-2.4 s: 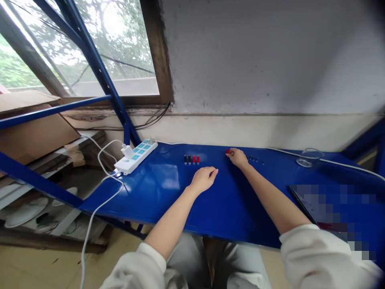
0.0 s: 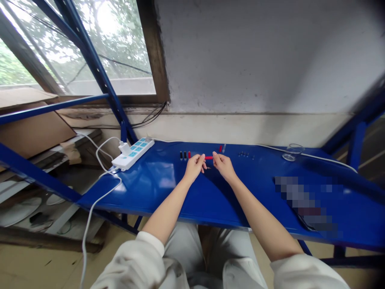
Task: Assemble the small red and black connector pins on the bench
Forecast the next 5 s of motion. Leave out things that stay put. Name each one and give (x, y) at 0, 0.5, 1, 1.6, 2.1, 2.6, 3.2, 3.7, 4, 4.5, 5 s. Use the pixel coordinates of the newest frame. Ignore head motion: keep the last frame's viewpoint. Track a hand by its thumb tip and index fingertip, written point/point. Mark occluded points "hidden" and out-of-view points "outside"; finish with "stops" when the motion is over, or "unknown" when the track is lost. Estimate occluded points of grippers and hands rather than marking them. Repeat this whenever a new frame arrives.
small red connector: (209, 158) (206, 158) (204, 162) (206, 162) (224, 154) (220, 151) stops
clear plastic cap: hidden (212, 150) (208, 157) hidden hidden hidden (225, 151) stops
left hand: (205, 155)/(205, 162) (203, 154)/(203, 158) (205, 156)/(205, 158) (205, 158)/(206, 159) (208, 167)/(210, 169) (210, 167)/(211, 169) (210, 168)/(212, 170) (196, 158)/(191, 149) (196, 158)/(194, 155) (197, 164)/(199, 165) (194, 158)/(189, 147)
right hand: (215, 153)/(216, 165) (219, 151)/(216, 157) (206, 163)/(207, 164) (205, 167)/(208, 167) (223, 157)/(225, 158) (220, 154)/(222, 155) (222, 155)/(224, 157) (221, 158)/(225, 160) (215, 162)/(217, 166) (209, 166)/(210, 170) (208, 167)/(209, 172)

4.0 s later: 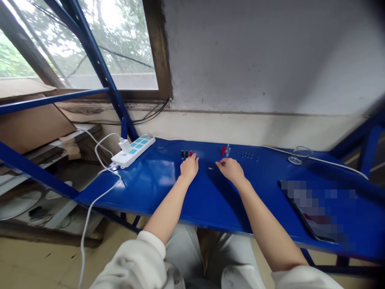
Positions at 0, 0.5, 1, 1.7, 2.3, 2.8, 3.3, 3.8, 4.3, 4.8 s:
small red connector: (191, 153) (191, 153) (199, 155) (211, 158) (208, 158) (203, 157) (207, 164) (208, 163) (213, 161) (222, 155)
clear plastic cap: (191, 158) (191, 158) hidden hidden (214, 159) (211, 154) (211, 158) hidden hidden hidden
left hand: (197, 158)/(196, 154) (199, 164)/(200, 165) (196, 157)/(191, 146) (208, 156)/(210, 156) (204, 154)/(204, 160) (200, 152)/(200, 158) (208, 157)/(208, 161) (209, 157)/(209, 162) (204, 157)/(208, 160) (209, 161)/(211, 165)
right hand: (217, 163)/(220, 167) (211, 166)/(212, 171) (210, 168)/(211, 173) (218, 155)/(215, 167) (215, 157)/(215, 161) (217, 156)/(217, 159) (209, 165)/(209, 165) (206, 168)/(209, 168) (211, 164)/(213, 165) (222, 158)/(223, 159)

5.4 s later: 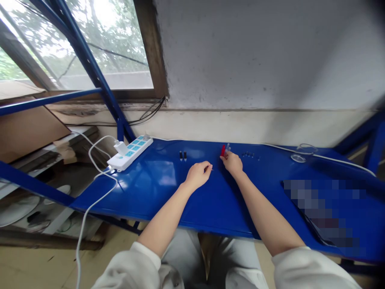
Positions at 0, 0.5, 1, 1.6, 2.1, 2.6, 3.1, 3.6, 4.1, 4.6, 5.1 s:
small black connector: (181, 155) (181, 155) hidden hidden (180, 153) (208, 157) (210, 159) (211, 159) (208, 161) (205, 158) (205, 154)
clear plastic cap: (181, 159) (181, 159) hidden hidden hidden hidden hidden hidden hidden (211, 158) (211, 158)
left hand: (212, 166)/(211, 171) (207, 163)/(208, 158) (179, 152)/(179, 144) (184, 157)/(180, 149) (178, 153)/(180, 151) (205, 159)/(207, 155) (207, 160)/(208, 157) (206, 159)/(208, 163) (204, 155)/(205, 165) (201, 153)/(202, 162) (207, 157)/(207, 153)
right hand: (222, 157)/(224, 157) (226, 158)/(228, 159) (225, 161)/(229, 163) (216, 164)/(219, 169) (215, 164)/(219, 170) (216, 155)/(213, 165) (218, 154)/(218, 165) (218, 156)/(219, 166) (215, 159)/(216, 167) (213, 161)/(210, 158) (213, 162)/(210, 158)

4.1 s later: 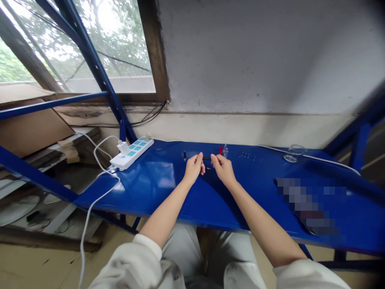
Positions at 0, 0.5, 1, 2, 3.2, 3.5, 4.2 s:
small black connector: (206, 159) (204, 157) (203, 153) (217, 156) stops
small black connector: (185, 155) (185, 155) (185, 155) hidden hidden (187, 155) (207, 153)
clear plastic cap: hidden (208, 157) (209, 157) (226, 161) (227, 156) stops
clear plastic cap: (185, 160) hidden hidden hidden hidden hidden (212, 156)
left hand: (202, 154)/(203, 164) (200, 152)/(201, 160) (206, 156)/(206, 153) (219, 157)/(217, 157) (199, 153)/(185, 143) (193, 153)/(186, 151) (208, 154)/(209, 153)
right hand: (213, 157)/(213, 165) (210, 159)/(208, 157) (211, 160)/(208, 157) (227, 163)/(227, 163) (223, 164)/(226, 168) (217, 162)/(220, 170) (216, 156)/(213, 163)

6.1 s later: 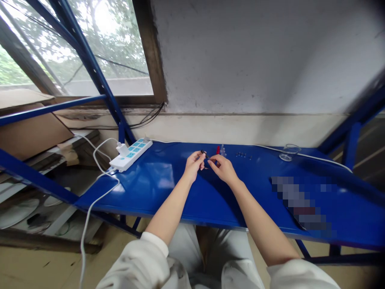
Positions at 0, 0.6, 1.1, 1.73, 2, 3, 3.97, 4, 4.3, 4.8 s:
small black connector: (203, 153) (216, 159) (216, 161) (215, 159) (214, 159) (214, 158) (214, 154) (214, 153) (210, 154) (185, 153)
clear plastic cap: (208, 159) (222, 165) (222, 163) (224, 162) (223, 163) (221, 161) (218, 158) (218, 157) (215, 158) hidden
left hand: (205, 154)/(205, 153) (218, 163)/(216, 162) (217, 164)/(216, 165) (216, 163)/(218, 158) (213, 160)/(214, 159) (218, 157)/(220, 149) (214, 153)/(213, 153) (214, 153)/(213, 153) (213, 158)/(212, 157) (186, 156)/(185, 157)
right hand: (210, 162)/(209, 162) (223, 166)/(226, 168) (221, 164)/(225, 167) (224, 165)/(226, 165) (223, 165)/(225, 165) (221, 163)/(223, 164) (219, 160)/(219, 160) (219, 161)/(219, 160) (215, 161)/(215, 161) (217, 160)/(216, 158)

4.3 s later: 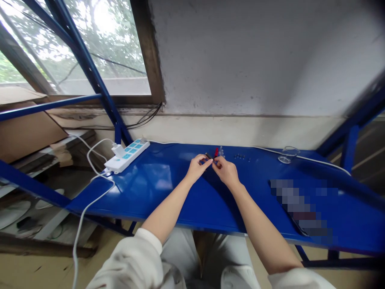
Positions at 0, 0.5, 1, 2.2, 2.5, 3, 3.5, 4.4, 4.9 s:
small black connector: (215, 158) (215, 158) (215, 158) (215, 158) (215, 158) (213, 159) (212, 160) (212, 163) (201, 151)
small black connector: (208, 157) (182, 155) (180, 157) (180, 157) (180, 157) (180, 157) (180, 157) (180, 157) hidden
clear plastic cap: (222, 158) (222, 158) (222, 158) (222, 158) (222, 158) (221, 160) (219, 162) (215, 165) (200, 162)
clear plastic cap: (213, 161) hidden hidden (181, 162) stops
left hand: (211, 160)/(210, 159) (184, 158)/(183, 159) (182, 162)/(181, 162) (213, 166)/(213, 159) (210, 165)/(210, 165) (208, 161)/(209, 160) (209, 162)/(211, 158) (210, 164)/(212, 162) (199, 148)/(200, 147)
right hand: (214, 163)/(214, 163) (216, 162)/(214, 160) (228, 161)/(229, 162) (222, 164)/(223, 164) (220, 165)/(221, 166) (217, 166)/(217, 167) (219, 167)/(219, 168) (214, 167)/(215, 169) (207, 169)/(207, 169)

